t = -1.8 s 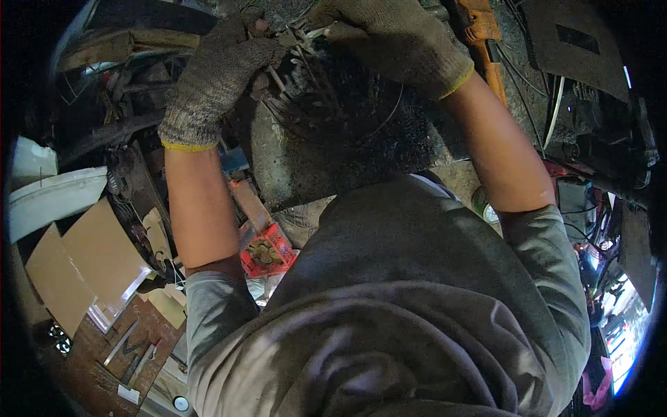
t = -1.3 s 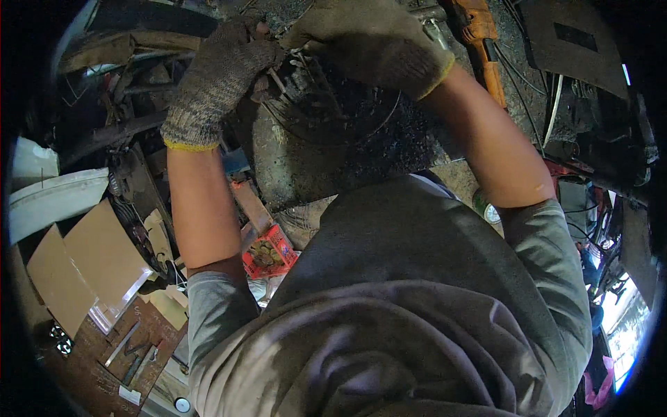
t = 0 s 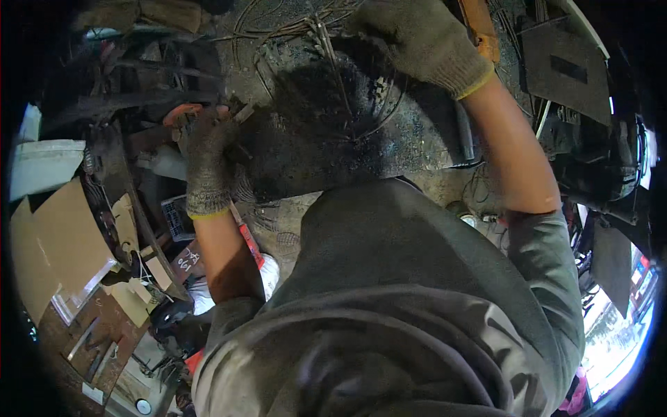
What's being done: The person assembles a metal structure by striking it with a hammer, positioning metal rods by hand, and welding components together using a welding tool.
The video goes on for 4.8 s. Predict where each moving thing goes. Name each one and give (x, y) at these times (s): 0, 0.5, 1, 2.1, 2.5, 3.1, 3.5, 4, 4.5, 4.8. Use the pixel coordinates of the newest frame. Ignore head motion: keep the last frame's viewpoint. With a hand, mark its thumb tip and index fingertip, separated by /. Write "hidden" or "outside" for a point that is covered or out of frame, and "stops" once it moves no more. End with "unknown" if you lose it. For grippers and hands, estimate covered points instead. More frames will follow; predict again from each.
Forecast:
small flat metal gauge with cross rod: (241, 115) (250, 124) (256, 114) (309, 46) (307, 46) (264, 40) (251, 72) (249, 92) (253, 89) (277, 79)
left hand: (224, 112)/(225, 106) (241, 121)/(250, 116) (246, 115)/(251, 107) (311, 51)/(299, 39) (312, 47)/(298, 42) (254, 45)/(250, 31) (238, 73)/(236, 61) (235, 99)/(229, 83) (243, 97)/(235, 81) (274, 95)/(264, 66)
right hand: (368, 31)/(354, 15) (360, 37)/(342, 17) (373, 29)/(365, 14) (379, 46)/(370, 29) (344, 63)/(322, 39) (367, 43)/(352, 28) (348, 51)/(340, 40) (362, 35)/(350, 23) (361, 50)/(350, 38) (385, 42)/(378, 27)

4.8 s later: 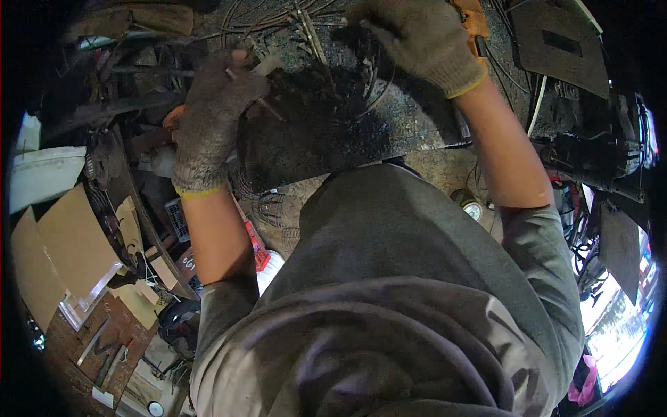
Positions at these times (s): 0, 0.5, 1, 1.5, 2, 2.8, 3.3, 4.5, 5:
small flat metal gauge with cross rod: (264, 68) (298, 50) (299, 47) (295, 50) (246, 70) (245, 91) (252, 87) (306, 59) (304, 58)
white chalk piece: (345, 21) (344, 42) (327, 50) hidden hidden hidden hidden hidden hidden
left hand: (261, 84)/(250, 57) (293, 61)/(278, 42) (295, 54)/(285, 43) (296, 50)/(281, 40) (234, 75)/(227, 61) (234, 103)/(227, 91) (241, 96)/(230, 80) (297, 59)/(285, 46) (281, 74)/(277, 51)
right hand: (367, 23)/(358, 9) (369, 46)/(361, 29) (352, 56)/(342, 42) (336, 49)/(314, 34) (353, 48)/(337, 31) (348, 50)/(329, 35) (346, 42)/(330, 29) (354, 71)/(340, 57) (351, 69)/(334, 48)

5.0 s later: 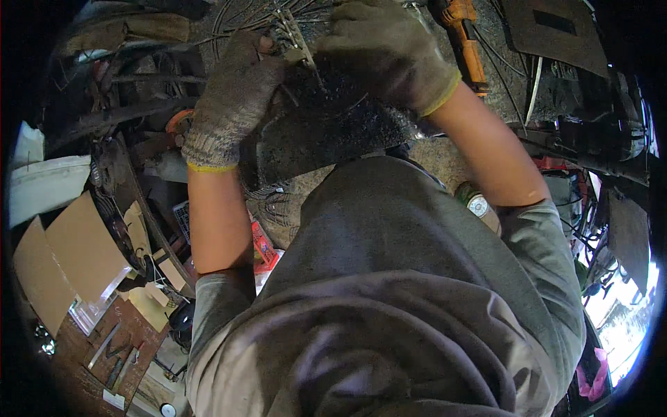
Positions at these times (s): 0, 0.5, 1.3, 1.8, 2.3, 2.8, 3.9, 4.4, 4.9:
small flat metal gauge with cross rod: (290, 56) (238, 86) (239, 96) (245, 90) (297, 76) (298, 69) (285, 67) (247, 84) (238, 94)
left hand: (268, 73)/(263, 51) (224, 94)/(218, 78) (226, 106)/(222, 85) (228, 96)/(222, 80) (294, 88)/(283, 69) (291, 83)/(285, 65) (278, 70)/(263, 60) (235, 90)/(222, 75) (226, 106)/(215, 86)
right hand: (334, 62)/(315, 43) (336, 63)/(313, 47) (333, 58)/(316, 47) (330, 59)/(310, 42) (365, 60)/(349, 45) (357, 77)/(342, 64) (353, 71)/(338, 58) (347, 71)/(319, 59) (361, 72)/(333, 59)

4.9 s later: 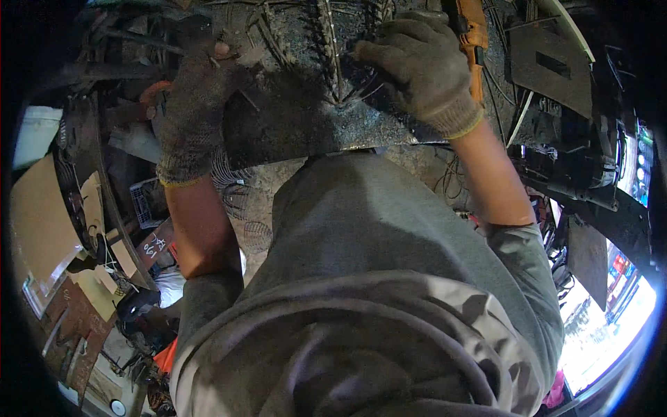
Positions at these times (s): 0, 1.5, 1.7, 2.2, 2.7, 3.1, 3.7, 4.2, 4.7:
small flat metal gauge with cross rod: (248, 59) (260, 59) (253, 62) (265, 58) (326, 67) (319, 63) (319, 62) (310, 57) (261, 101)
white chalk piece: hidden hidden hidden hidden (386, 73) (384, 71) (379, 70) (375, 68) (365, 78)
left hand: (233, 69)/(226, 45) (246, 58)/(235, 41) (244, 63)/(233, 44) (254, 69)/(248, 46) (320, 82)/(314, 60) (315, 69)/(303, 55) (313, 72)/(300, 50) (307, 65)/(297, 56) (259, 108)/(247, 95)
right hand: (383, 67)/(362, 49) (368, 70)/(347, 52) (382, 67)/(360, 48) (376, 64)/(359, 47) (400, 84)/(397, 65) (389, 97)/(383, 80) (350, 85)/(339, 69) (393, 80)/(388, 60) (383, 122)/(379, 111)

